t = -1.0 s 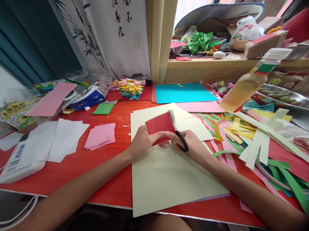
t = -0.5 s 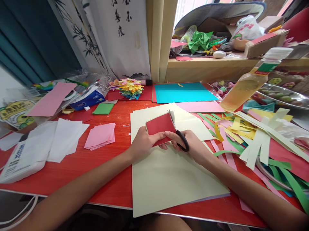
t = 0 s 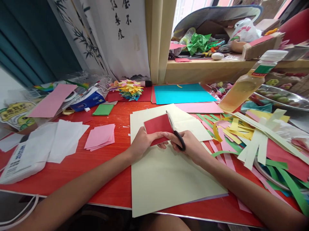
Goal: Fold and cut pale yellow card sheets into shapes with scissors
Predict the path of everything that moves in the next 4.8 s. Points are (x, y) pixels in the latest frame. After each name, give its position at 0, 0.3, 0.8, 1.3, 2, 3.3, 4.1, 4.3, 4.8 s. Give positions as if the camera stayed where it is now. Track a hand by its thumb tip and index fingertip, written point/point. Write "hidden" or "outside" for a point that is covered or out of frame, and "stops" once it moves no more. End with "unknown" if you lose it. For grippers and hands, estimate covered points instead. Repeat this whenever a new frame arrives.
black-handled scissors: (176, 133) (176, 133) (178, 130) (181, 128) (179, 132) (162, 152) stops
red paper square: (158, 128) (158, 128) (146, 119) (140, 117) (140, 114) (156, 123) (168, 119) stops
stack of pale yellow squares: hidden hidden hidden hidden hidden (154, 111) (153, 120) stops
left hand: (168, 131)/(169, 137) (167, 131)/(168, 135) (153, 122)/(153, 124) (147, 117)/(147, 120) (146, 116)/(148, 120) (163, 129)/(162, 131) (160, 122)/(159, 124) (161, 122)/(158, 126) (163, 124)/(159, 128)
right hand: (166, 135)/(179, 149) (166, 134)/(180, 149) (171, 128)/(180, 143) (178, 119)/(179, 140) (169, 133)/(177, 145) (168, 134)/(171, 131) (177, 122)/(178, 123) (179, 121)/(181, 126) (179, 121)/(178, 123)

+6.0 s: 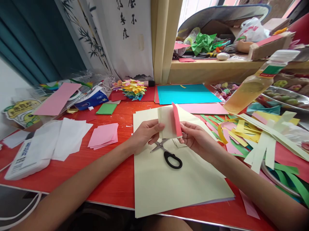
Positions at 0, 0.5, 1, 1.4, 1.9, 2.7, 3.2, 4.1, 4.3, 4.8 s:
red paper square: (177, 120) (172, 124) (167, 136) (164, 140) stops
stack of pale yellow squares: (166, 122) (158, 118) (156, 111) (154, 112) (154, 114) (123, 108) stops
bunch of short pale yellow strips: (170, 123) (170, 123) (170, 123) (170, 123) (170, 123) (170, 123) (170, 123) (177, 125) (176, 124) (175, 123)
left hand: (166, 123)/(165, 131) (164, 125)/(165, 124) (153, 114)/(152, 115) (150, 116)/(152, 115) (148, 119)/(150, 116) (119, 112)/(118, 113) (155, 121)/(158, 119) (172, 121)/(167, 121) (173, 121)/(166, 121) (181, 119)/(172, 123)
right hand: (180, 124)/(178, 128) (175, 127)/(173, 127) (178, 129)/(179, 131) (159, 113)/(158, 109) (157, 116)/(156, 114) (165, 97)/(165, 97) (183, 136)/(182, 125) (180, 124)/(177, 117) (179, 126)/(177, 117) (178, 125)/(179, 116)

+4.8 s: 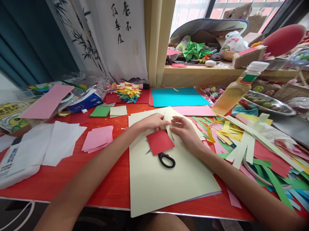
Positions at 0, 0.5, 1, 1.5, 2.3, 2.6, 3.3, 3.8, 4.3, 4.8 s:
bunch of short pale yellow strips: (168, 125) (167, 127) (165, 124) (172, 122) (179, 121) (178, 121) (173, 123) (174, 124) stops
left hand: (174, 121)/(166, 125) (166, 125)/(169, 123) (166, 122)/(168, 119) (175, 118)/(176, 115) (168, 123)/(167, 119) (166, 121)/(164, 120) (173, 124)/(172, 124) (172, 116)/(173, 115) (168, 112)/(172, 109) (160, 99)/(164, 99)
right hand: (171, 127)/(172, 118) (171, 127)/(172, 119) (174, 122)/(176, 118) (172, 121)/(167, 119) (175, 121)/(173, 123) (175, 121)/(172, 122) (174, 118)/(168, 122) (174, 122)/(167, 122) (171, 126)/(166, 124) (173, 124)/(167, 122)

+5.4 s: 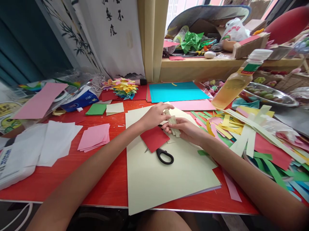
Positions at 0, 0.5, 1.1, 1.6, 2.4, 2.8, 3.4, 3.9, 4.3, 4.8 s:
bunch of short pale yellow strips: (173, 126) (173, 125) (169, 116) (172, 119) (167, 116) stops
left hand: (170, 116)/(175, 112) (173, 117)/(176, 115) (166, 111)/(166, 109) (168, 115)/(168, 113) (171, 117)/(173, 114) (164, 120)/(169, 118) (161, 118)/(165, 114) (160, 113)/(164, 114) (162, 111)/(165, 111) (158, 116)/(163, 115)
right hand: (168, 125)/(166, 125) (168, 127)/(165, 121) (171, 117)/(171, 117) (179, 111)/(176, 113) (174, 118)/(174, 113) (176, 120)/(172, 118) stops

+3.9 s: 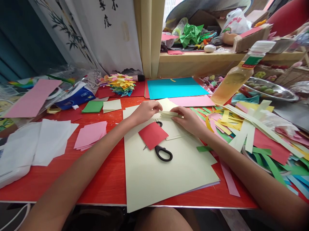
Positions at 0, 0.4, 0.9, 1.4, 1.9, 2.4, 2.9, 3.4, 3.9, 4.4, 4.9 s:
left hand: (158, 109)/(162, 111) (160, 107)/(163, 107) (157, 112)/(161, 112) (161, 115)/(165, 113) (161, 114)/(166, 114) (163, 115)/(168, 114) (161, 115)/(165, 115) (160, 115)/(166, 114) (158, 115)/(166, 114) (163, 114)/(168, 115) (163, 116)/(168, 116)
right hand: (175, 117)/(171, 114) (175, 117)/(171, 114) (176, 116)/(170, 113) (175, 118)/(169, 113) (176, 115)/(169, 114) (176, 114)/(170, 114) (181, 107)/(176, 109) (177, 119)/(177, 121) (176, 116)/(176, 111) (176, 116)/(174, 111) (183, 111)/(179, 112)

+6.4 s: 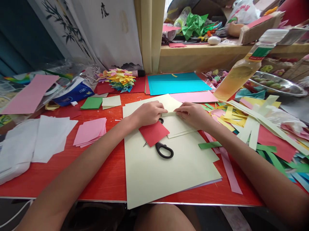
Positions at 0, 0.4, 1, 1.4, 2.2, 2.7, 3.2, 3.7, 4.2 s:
bunch of short pale yellow strips: (170, 113) (169, 113) (171, 107) (171, 107) (171, 109) (182, 95) (258, 116) (269, 112) (269, 112)
left hand: (160, 112)/(168, 114) (164, 112)/(166, 114) (164, 105)/(169, 107) (165, 107)/(170, 105) (170, 110)/(173, 108) (171, 104)/(172, 109) (170, 118)/(164, 112) (170, 119)/(161, 109) (163, 122)/(158, 115)
right hand: (180, 111)/(173, 113) (179, 111)/(172, 113) (176, 110)/(171, 105) (176, 111)/(172, 102) (173, 115)/(171, 108) (197, 99)/(188, 100) (259, 118)/(268, 122) (185, 124)/(192, 115) (178, 120)/(182, 106)

